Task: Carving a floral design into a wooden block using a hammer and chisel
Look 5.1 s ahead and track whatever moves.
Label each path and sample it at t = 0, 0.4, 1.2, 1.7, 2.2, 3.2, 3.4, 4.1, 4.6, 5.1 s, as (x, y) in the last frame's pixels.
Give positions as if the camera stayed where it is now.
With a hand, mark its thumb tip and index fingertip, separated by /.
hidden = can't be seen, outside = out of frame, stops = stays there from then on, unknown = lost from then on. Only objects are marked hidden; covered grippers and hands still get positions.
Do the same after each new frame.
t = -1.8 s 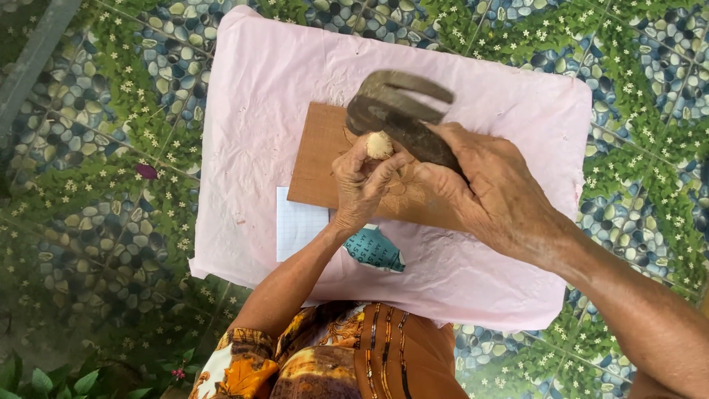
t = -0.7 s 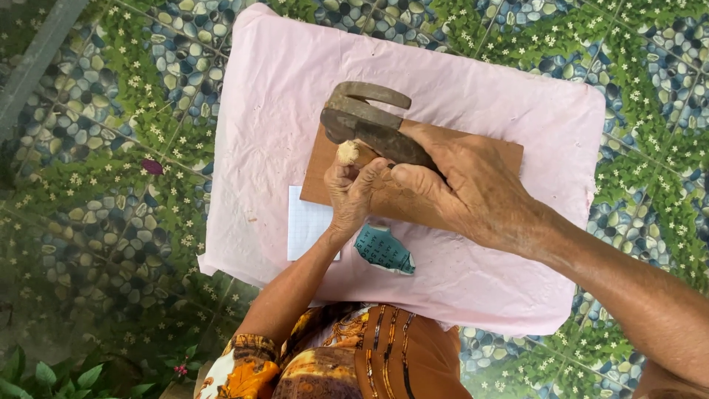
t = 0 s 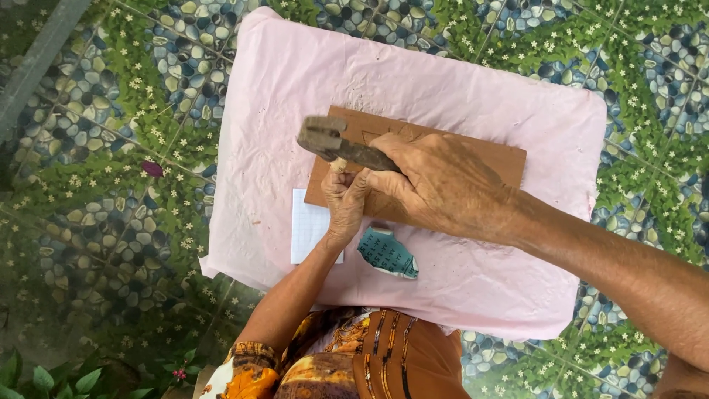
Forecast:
rusty claw hammer: (352, 152) (352, 160) (382, 168) (378, 167) (373, 172) (405, 159) (440, 158) (550, 231) (527, 250) (521, 254)
wooden-handled chisel: (341, 174) (339, 176) (358, 187) (352, 188) (342, 186) (359, 168) (360, 156) (396, 120) (413, 129) (422, 139)
left hand: (372, 169)/(360, 158) (370, 161)/(363, 162) (387, 185)/(377, 191) (383, 185)/(375, 185) (383, 171)/(373, 162) (389, 166)/(387, 155) (393, 162)/(388, 135) (402, 137)/(421, 100) (428, 141)/(431, 117) (436, 153)/(439, 134)
right hand: (367, 173)/(383, 171) (371, 180)/(394, 182) (399, 200)/(392, 176) (394, 196)/(400, 186) (392, 192)/(398, 182) (417, 180)/(408, 164) (458, 197)/(435, 146) (543, 246)/(533, 220) (521, 257)/(513, 237) (515, 260)/(507, 241)

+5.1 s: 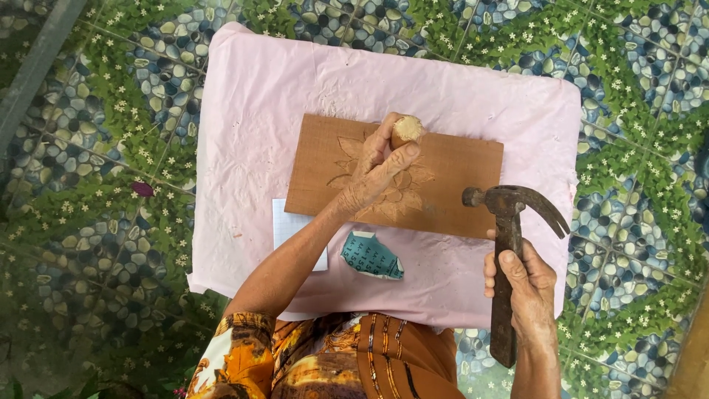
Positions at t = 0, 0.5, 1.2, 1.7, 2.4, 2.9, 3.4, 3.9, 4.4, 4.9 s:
rusty claw hammer: (508, 246) (510, 245) (526, 257) (528, 283) (504, 289) (501, 293) (518, 293) (499, 289) (505, 291) (532, 269)
wooden-handled chisel: (403, 137) (400, 148) (437, 191) (440, 202) (433, 203) (432, 202) (433, 200) (427, 199) (431, 199) (437, 185)
left hand: (418, 151)/(420, 132) (412, 161)/(415, 142) (466, 203)/(462, 194) (457, 220)/(459, 205) (453, 221)/(454, 213) (455, 216)/(455, 212) (448, 216)/(455, 211) (451, 215)/(455, 211) (453, 214)/(458, 209) (458, 199)/(467, 192)
right hand: (503, 252)/(495, 234) (506, 254)/(496, 236) (517, 267)/(509, 242) (517, 292)/(511, 268) (497, 298)/(486, 276) (490, 299)/(483, 278) (509, 302)/(499, 283) (493, 294)/(483, 277) (497, 296)/(489, 278) (527, 277)/(515, 260)

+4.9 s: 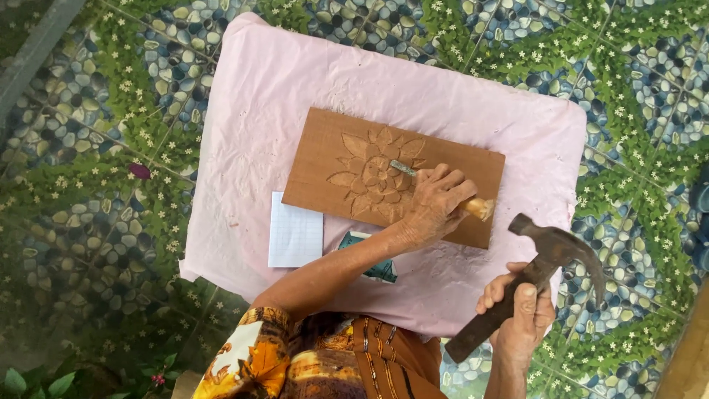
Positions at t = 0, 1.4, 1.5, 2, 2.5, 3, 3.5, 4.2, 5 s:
rusty claw hammer: (532, 277) (543, 242) (534, 242) (545, 236) (538, 236) (528, 234) (526, 245) (519, 262) (513, 266)
wooden-handled chisel: (443, 190) (448, 173) (450, 173) (447, 171) (445, 169) (441, 167) (443, 180) (436, 185) (436, 186)
left hand: (462, 205)/(473, 198) (471, 185)/(486, 164) (474, 183)/(489, 166) (472, 183)/(494, 161) (469, 182)/(491, 159) (468, 180)/(487, 157) (463, 198)/(486, 181) (453, 209)/(476, 192) (454, 210)/(477, 193)
right hand: (526, 284)/(515, 268) (551, 237)/(533, 224) (538, 237)/(522, 225) (557, 234)/(538, 220) (548, 231)/(527, 218) (534, 227)/(517, 218) (530, 244)/(514, 232) (527, 261)/(510, 245) (517, 265)/(499, 252)

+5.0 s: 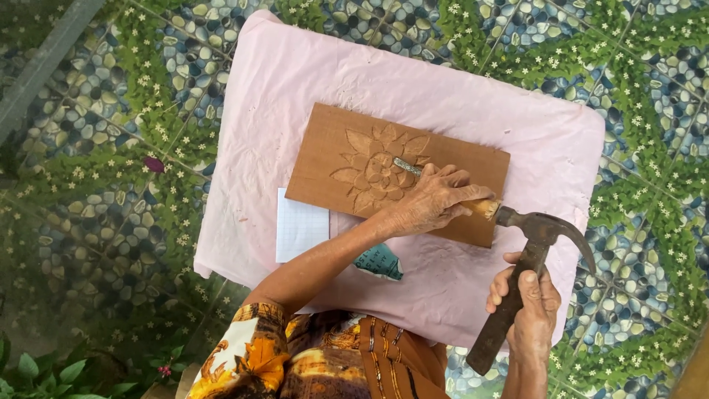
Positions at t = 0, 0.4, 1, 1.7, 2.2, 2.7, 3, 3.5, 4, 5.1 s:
rusty claw hammer: (525, 272) (537, 276) (529, 278) (525, 297) (528, 294) (532, 298) (532, 299) (513, 304) (510, 303) (538, 308)
wooden-handled chisel: (449, 187) (448, 192) (446, 199) (452, 210) (452, 206) (452, 205) (450, 205) (444, 206) (442, 207) (450, 215)
left hand: (466, 212)/(491, 196) (463, 221)/(489, 205) (463, 229)/(488, 215) (473, 241)/(491, 224) (480, 244)/(486, 221) (478, 245)/(483, 222) (470, 242)/(481, 223) (461, 242)/(475, 226) (462, 244)/(476, 228) (475, 251)/(487, 237)
right hand: (529, 270)/(511, 256) (536, 276)/(520, 259) (535, 279)/(516, 262) (528, 300)/(510, 280) (525, 296)/(511, 276) (531, 304)/(517, 286) (528, 303)/(515, 284) (510, 306)/(496, 288) (505, 304)/(494, 290) (517, 316)/(516, 300)

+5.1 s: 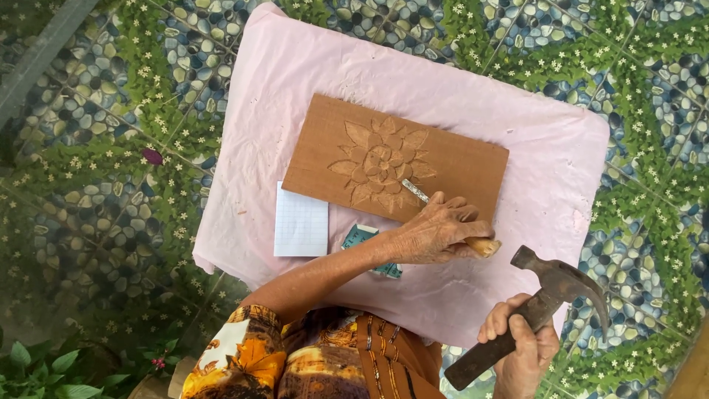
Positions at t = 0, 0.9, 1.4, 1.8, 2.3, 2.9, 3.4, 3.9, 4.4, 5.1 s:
rusty claw hammer: (535, 310) (547, 318) (543, 309) (551, 306) (535, 298) (525, 296) (535, 293) (520, 290) (503, 303) (492, 302)
wooden-handled chisel: (450, 216) (481, 209) (477, 208) (477, 206) (470, 204) (464, 201) (467, 200) (405, 189) (387, 181) (382, 166)
left hand: (474, 252)/(486, 239) (516, 250)/(511, 226) (511, 251)/(505, 223) (510, 247)/(504, 224) (500, 234)/(496, 219) (483, 230)/(491, 217) (488, 228)/(497, 216) (454, 199)/(440, 178) (420, 194)/(418, 174) (413, 186)/(418, 167)
right hand: (514, 318)/(513, 302) (526, 314)/(526, 302) (526, 302)/(526, 292) (539, 296)/(540, 288) (520, 291)/(521, 281) (514, 286)/(514, 277) (521, 285)/(525, 274) (510, 302)/(533, 285) (486, 304)/(509, 292) (474, 305)/(501, 293)

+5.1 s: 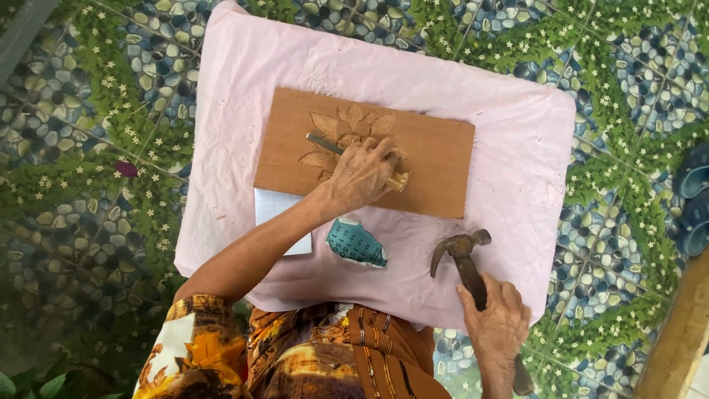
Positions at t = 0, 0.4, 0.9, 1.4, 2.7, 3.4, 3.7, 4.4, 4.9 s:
rusty claw hammer: (474, 286) (474, 285) (474, 285) (474, 285) (467, 287) (509, 286) (489, 274) (479, 272) (478, 285)
wooden-handled chisel: (357, 160) (235, 157) (254, 154) (306, 129) (308, 123) (428, 222) (401, 218) (396, 214) (393, 210)
wooden block with carved flower: (364, 153) (364, 153) (372, 157) (369, 159) (353, 169) stops
left hand: (389, 177)/(393, 157) (278, 149)/(257, 126) (295, 155)/(278, 140) (344, 127)/(326, 123) (282, 95)/(316, 88) (457, 245)/(464, 220) (435, 231)/(434, 225) (431, 242)/(425, 218) (428, 233)/(413, 216)
right hand: (459, 290)/(483, 276) (462, 180)/(484, 157) (451, 156)/(470, 134) (442, 153)/(445, 135) (446, 288)/(475, 271) (502, 284)/(496, 268) (490, 274)/(475, 251) (478, 265)/(468, 242) (474, 280)/(467, 258)

